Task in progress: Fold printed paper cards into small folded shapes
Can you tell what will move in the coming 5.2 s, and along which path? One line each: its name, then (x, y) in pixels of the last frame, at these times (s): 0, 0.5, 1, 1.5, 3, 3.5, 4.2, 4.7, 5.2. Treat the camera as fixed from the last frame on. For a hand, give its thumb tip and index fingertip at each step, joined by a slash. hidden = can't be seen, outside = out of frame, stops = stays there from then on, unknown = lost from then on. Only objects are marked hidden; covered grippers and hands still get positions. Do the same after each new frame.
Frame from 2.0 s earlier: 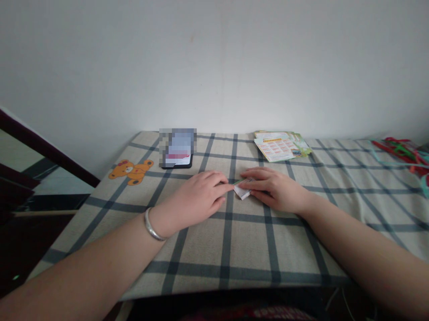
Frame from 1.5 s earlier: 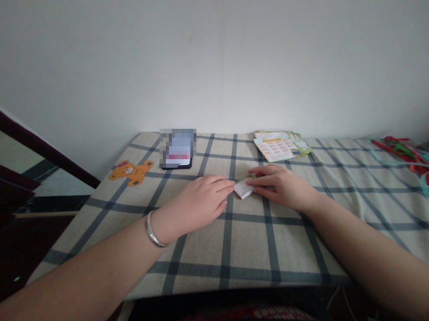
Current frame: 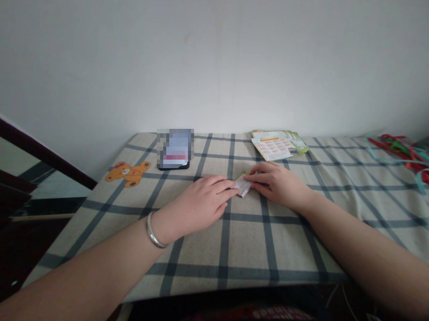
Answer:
left hand: (227, 202)/(240, 191) (228, 207)/(239, 193) (230, 208)/(241, 197) (230, 208)/(238, 199) (230, 209)/(243, 198) (230, 210)/(242, 198) (231, 211)/(243, 199) (230, 210)/(243, 199) (228, 207)/(241, 197)
right hand: (253, 185)/(242, 179) (249, 194)/(242, 195) (249, 195)/(242, 198) (251, 199)/(245, 203) (261, 191)/(251, 193) (266, 184)/(254, 188) (267, 183)/(258, 185) (264, 186)/(255, 189) (262, 185)/(254, 188)

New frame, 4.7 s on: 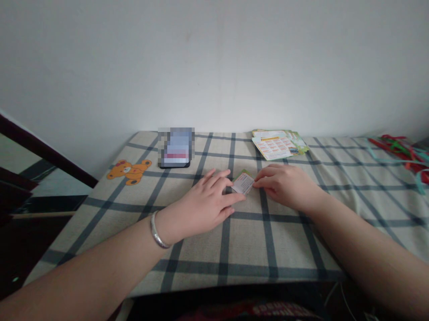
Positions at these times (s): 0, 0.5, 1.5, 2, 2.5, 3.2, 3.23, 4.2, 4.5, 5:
small folded printed paper card: (243, 183) (242, 184) (244, 184) (238, 175) (234, 182) stops
left hand: (231, 208)/(244, 197) (228, 206)/(242, 196) (227, 199)/(234, 190) (225, 185)/(227, 168) (221, 179)/(226, 178) (219, 178)/(227, 173) (219, 178)/(227, 173) (223, 181)/(224, 179) (227, 189)/(232, 185) (223, 185)/(232, 183)
right hand: (265, 185)/(255, 188) (262, 184)/(255, 187) (251, 189)/(242, 161) (249, 181)/(248, 178) (245, 185)/(247, 170) (243, 189)/(243, 177) (243, 189)/(243, 177) (247, 183)/(247, 180) (251, 178)/(246, 176) (248, 183)/(243, 176)

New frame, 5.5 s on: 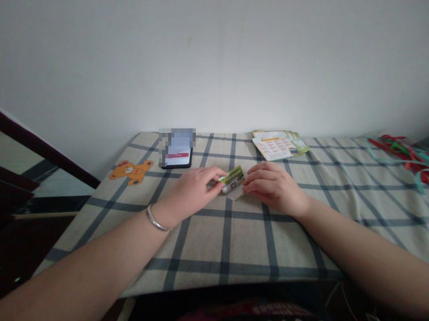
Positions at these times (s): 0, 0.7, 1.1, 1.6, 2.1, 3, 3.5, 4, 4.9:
left hand: (222, 184)/(227, 178) (219, 182)/(230, 176) (224, 191)/(229, 190) (225, 193)/(229, 191) (226, 197)/(232, 198) (228, 204)/(239, 201) (228, 203)/(237, 200) (228, 204)/(239, 195) (228, 204)/(240, 200)
right hand: (248, 192)/(244, 192) (251, 191)/(246, 194) (251, 190)/(247, 192) (247, 202)/(238, 200) (248, 199)/(241, 201) (248, 185)/(244, 187) (245, 184)/(245, 185) (245, 184)/(243, 185) (249, 191)/(243, 190)

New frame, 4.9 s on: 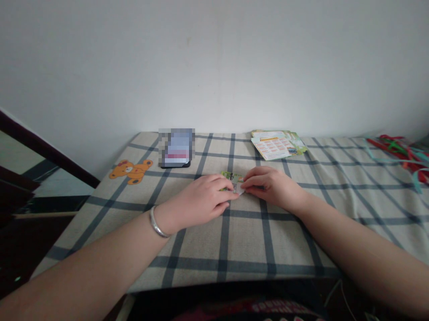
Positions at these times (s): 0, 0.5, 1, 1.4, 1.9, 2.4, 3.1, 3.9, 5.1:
right hand: (247, 190)/(241, 190) (244, 184)/(237, 185) (245, 184)/(238, 186) (248, 188)/(244, 190) (245, 195)/(243, 196) (248, 193)/(244, 194) (256, 184)/(249, 184) (254, 183)/(255, 182) (250, 182)/(250, 182)

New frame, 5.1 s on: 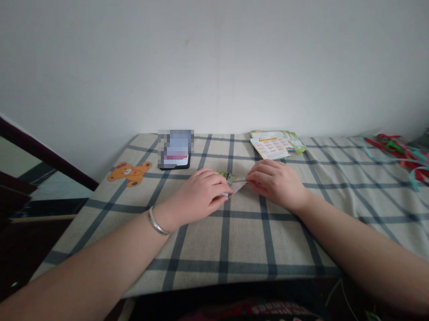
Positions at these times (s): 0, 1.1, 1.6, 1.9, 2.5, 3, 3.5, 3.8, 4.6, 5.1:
small folded printed paper card: (235, 182) (233, 182) (235, 184) (237, 183) (234, 186) (239, 190) (240, 191) (238, 188) (232, 181) (233, 181)
left hand: (226, 197)/(233, 194) (225, 190)/(227, 192) (224, 186)/(227, 184) (223, 188)/(228, 186) (222, 181)/(224, 176) (221, 184)/(229, 170) (227, 198)/(235, 194) (224, 193)/(233, 190) (223, 191)/(228, 187) (225, 199)/(233, 195)
right hand: (250, 182)/(249, 182) (243, 193)/(240, 188) (246, 188)/(242, 186) (249, 184)/(245, 184) (250, 181)/(250, 178) (247, 181)/(246, 173) (251, 183)/(247, 182) (248, 182)/(244, 180) (249, 189)/(241, 191) (249, 189)/(244, 190)

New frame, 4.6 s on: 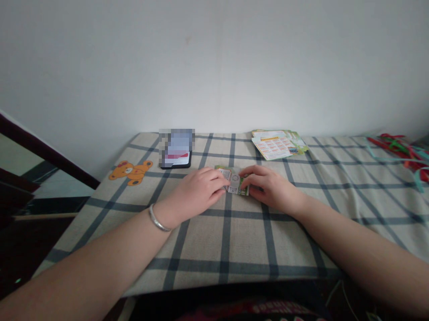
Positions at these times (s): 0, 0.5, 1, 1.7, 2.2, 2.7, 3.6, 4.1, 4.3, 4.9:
left hand: (224, 191)/(229, 187) (226, 198)/(234, 194) (231, 210)/(240, 199) (230, 201)/(240, 199) (230, 202)/(239, 199) (229, 203)/(239, 199) (231, 203)/(242, 195) stops
right hand: (250, 189)/(242, 191) (250, 188)/(245, 190) (253, 183)/(249, 185) (244, 180)/(242, 180) (249, 187)/(248, 188) (249, 182)/(246, 185) (248, 183)/(245, 182) (249, 185)/(243, 185) (249, 184)/(244, 185) (251, 189)/(246, 189)

